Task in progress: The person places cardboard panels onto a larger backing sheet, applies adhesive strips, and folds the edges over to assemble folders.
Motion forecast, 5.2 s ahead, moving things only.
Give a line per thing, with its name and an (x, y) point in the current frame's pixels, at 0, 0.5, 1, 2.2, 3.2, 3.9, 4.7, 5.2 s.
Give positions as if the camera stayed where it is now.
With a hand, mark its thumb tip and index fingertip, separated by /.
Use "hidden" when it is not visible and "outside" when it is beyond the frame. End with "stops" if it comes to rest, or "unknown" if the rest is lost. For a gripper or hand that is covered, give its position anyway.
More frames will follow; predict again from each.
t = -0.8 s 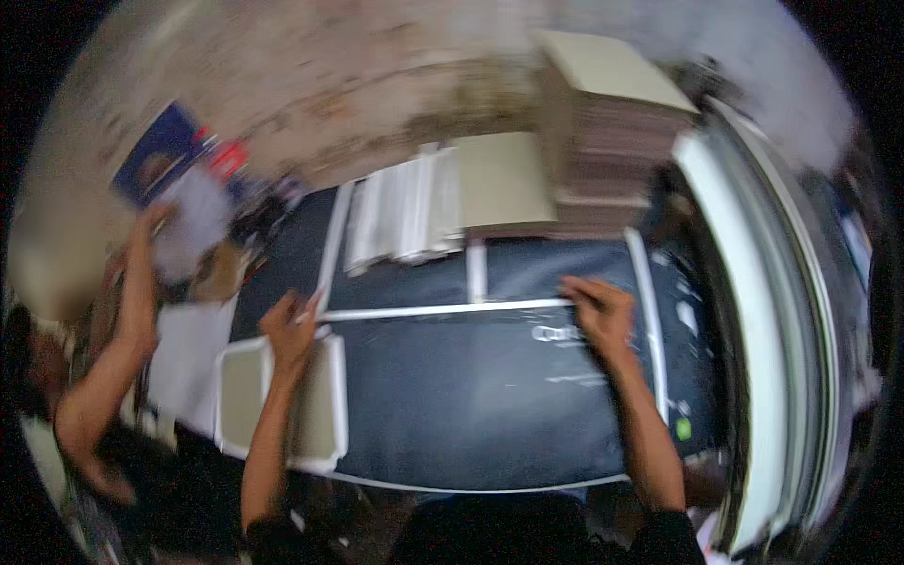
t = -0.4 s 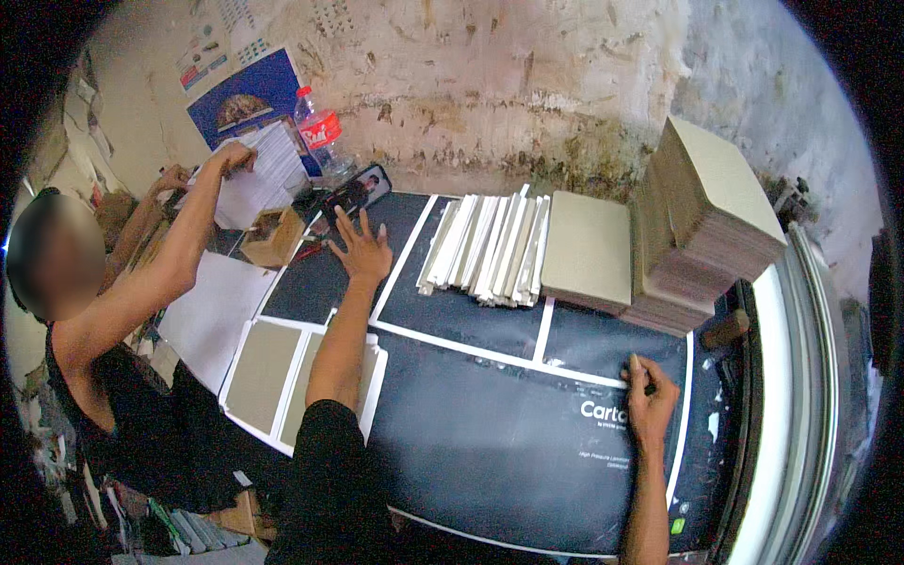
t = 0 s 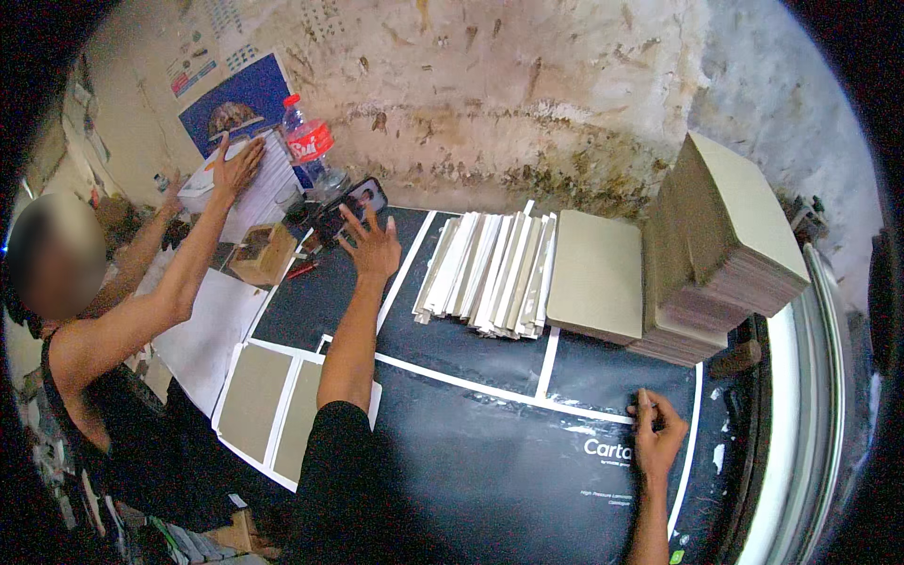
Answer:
left hand: (392, 220)/(365, 200) (388, 219)/(352, 197) (408, 222)/(388, 198) (372, 236)/(349, 229) (389, 229)/(352, 199) (390, 229)/(340, 211) (399, 224)/(360, 200) (394, 228)/(347, 206)
right hand: (643, 398)/(642, 396) (634, 398)/(634, 397) (642, 398)/(641, 400) (634, 416)/(641, 406) (654, 432)/(665, 431) (649, 398)/(652, 403) stops

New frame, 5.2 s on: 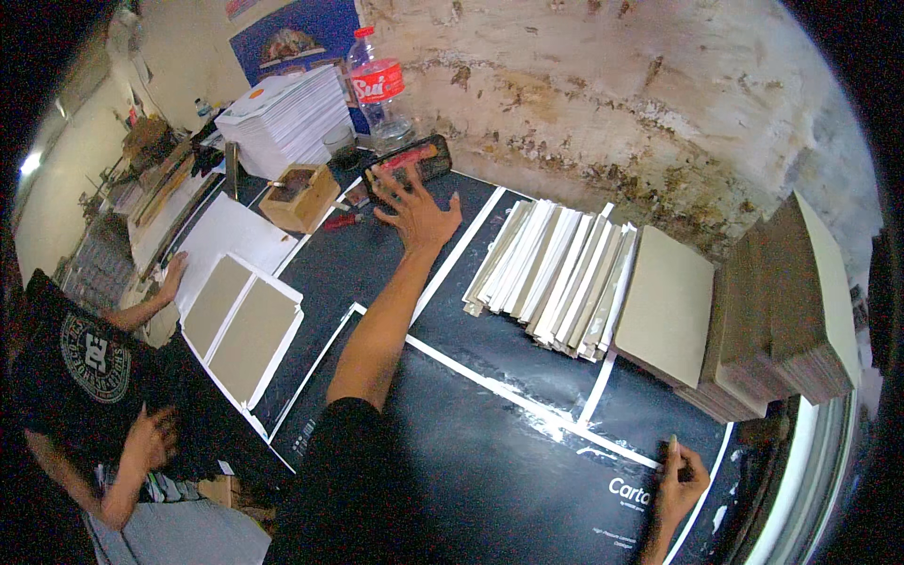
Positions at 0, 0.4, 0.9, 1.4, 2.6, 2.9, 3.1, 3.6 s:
left hand: (453, 196)/(405, 162) (456, 195)/(436, 156) (479, 200)/(465, 169) (486, 205)/(458, 161) (406, 200)/(360, 183) (431, 197)/(419, 159) (438, 198)/(427, 163) (409, 201)/(364, 156)

